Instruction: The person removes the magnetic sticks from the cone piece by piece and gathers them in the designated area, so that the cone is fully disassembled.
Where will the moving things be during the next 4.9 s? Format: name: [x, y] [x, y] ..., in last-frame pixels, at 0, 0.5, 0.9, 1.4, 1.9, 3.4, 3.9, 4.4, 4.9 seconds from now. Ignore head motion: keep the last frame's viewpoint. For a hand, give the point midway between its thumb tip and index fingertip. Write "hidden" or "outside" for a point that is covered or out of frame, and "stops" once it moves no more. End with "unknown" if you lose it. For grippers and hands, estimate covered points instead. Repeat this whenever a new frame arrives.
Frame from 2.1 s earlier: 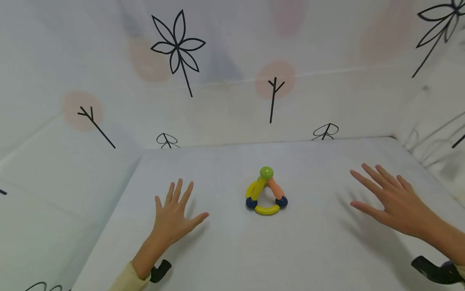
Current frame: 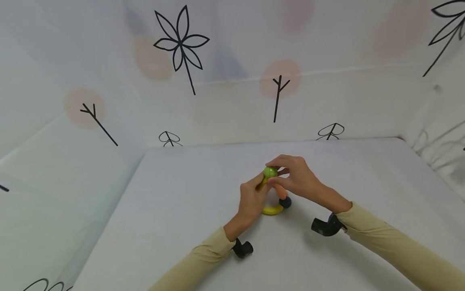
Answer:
green magnetic ball: [270, 172] [270, 171] [271, 170] [275, 163] [289, 164] [292, 170] stops
straight yellow magnetic stick: [264, 183] [263, 183] [263, 182] [263, 182] [264, 181] [261, 181] [250, 187] [237, 200] [238, 210]
left hand: [280, 177] [280, 177] [278, 177] [277, 177] [278, 177] [277, 176] [262, 185] [247, 199] [245, 211]
right hand: [274, 176] [273, 175] [274, 172] [277, 166] [294, 166] [298, 170] [296, 168] [278, 181] [286, 182]

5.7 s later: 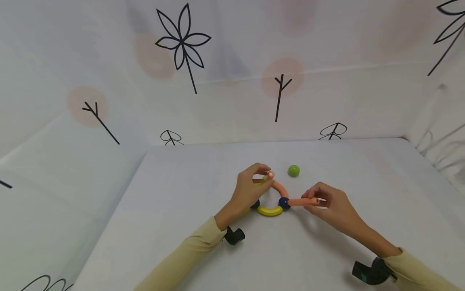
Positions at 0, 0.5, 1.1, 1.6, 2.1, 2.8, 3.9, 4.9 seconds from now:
straight orange magnetic stick: [303, 202] [307, 211] [307, 213] [307, 213] [306, 212] [306, 213] [307, 218] [331, 198]
straight orange magnetic stick: [270, 175] [267, 167] [264, 162] [264, 165] stops
left hand: [280, 176] [275, 157] [271, 154] [273, 164] [280, 180] [295, 205] [293, 204] [293, 202]
right hand: [311, 204] [318, 214] [320, 217] [319, 218] [319, 217] [318, 217] [319, 223] [345, 202]

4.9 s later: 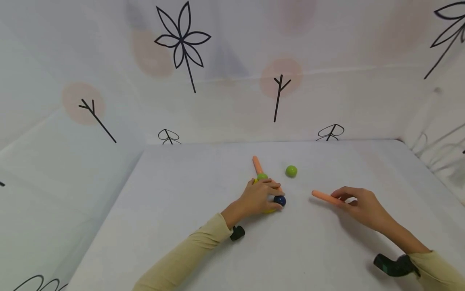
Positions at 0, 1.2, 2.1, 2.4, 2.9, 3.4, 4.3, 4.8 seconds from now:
straight yellow magnetic stick: hidden hidden hidden hidden [242, 232] [244, 227] [283, 225] [294, 212]
straight orange magnetic stick: [328, 199] [320, 171] stops
straight orange magnetic stick: [258, 165] [258, 165] [258, 165] [257, 166] [238, 172] [238, 172] [217, 204] [234, 218]
left hand: [291, 203] [290, 203] [291, 203] [288, 204] [287, 196] [277, 203] [280, 193] [282, 203]
right hand: [342, 202] [333, 170] [333, 170] [335, 170] [326, 178] [303, 205] [288, 230] [304, 219]

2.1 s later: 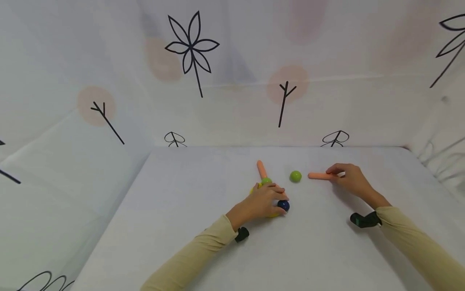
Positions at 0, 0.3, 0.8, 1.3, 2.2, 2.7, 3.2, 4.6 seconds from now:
straight yellow magnetic stick: hidden hidden [245, 235] [248, 230] [286, 229] [297, 216] [301, 211] [317, 222]
straight orange magnetic stick: [262, 169] [261, 169] [243, 176] [243, 175] [221, 206] [238, 220] hidden [232, 238]
left hand: [294, 207] [292, 208] [291, 201] [281, 207] [284, 197] [286, 207] [291, 206] [291, 205]
right hand: [337, 176] [339, 176] [330, 183] [307, 209] [291, 233] [308, 223] [313, 215] [332, 229]

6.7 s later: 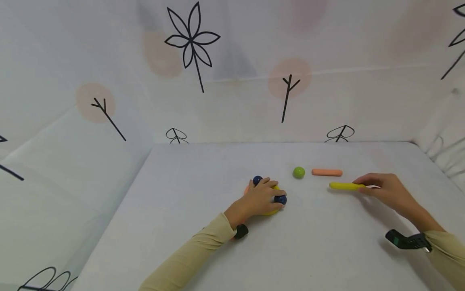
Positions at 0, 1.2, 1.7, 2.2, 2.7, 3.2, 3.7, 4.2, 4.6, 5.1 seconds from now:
straight yellow magnetic stick: [348, 187] [331, 182] stops
straight orange magnetic stick: hidden [234, 236] [242, 233] [245, 232] [258, 235] [286, 234] [296, 224] [301, 218] [301, 219] [315, 227]
left hand: [292, 201] [293, 201] [288, 199] [280, 206] [278, 207] [282, 205] [288, 210] [287, 211] [289, 210] [287, 207]
right hand: [364, 187] [348, 183] [350, 183] [328, 198] [301, 220] [287, 233] [307, 228] [313, 225] [314, 227] [330, 234]

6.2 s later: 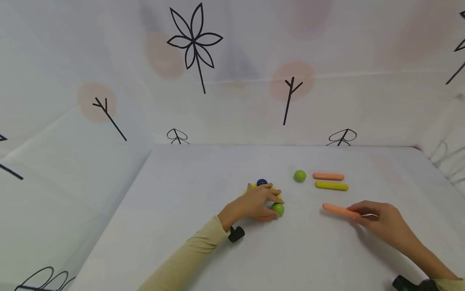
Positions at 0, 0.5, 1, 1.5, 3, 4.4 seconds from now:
straight orange magnetic stick: [341, 211] [341, 201] [337, 197] stops
ring of curved magnetic sticks and balls: [264, 202] [265, 202] [265, 202] [264, 202] [265, 216] [276, 222]
right hand: [358, 217] [357, 205] [354, 199] [353, 199] [284, 201] [305, 209]

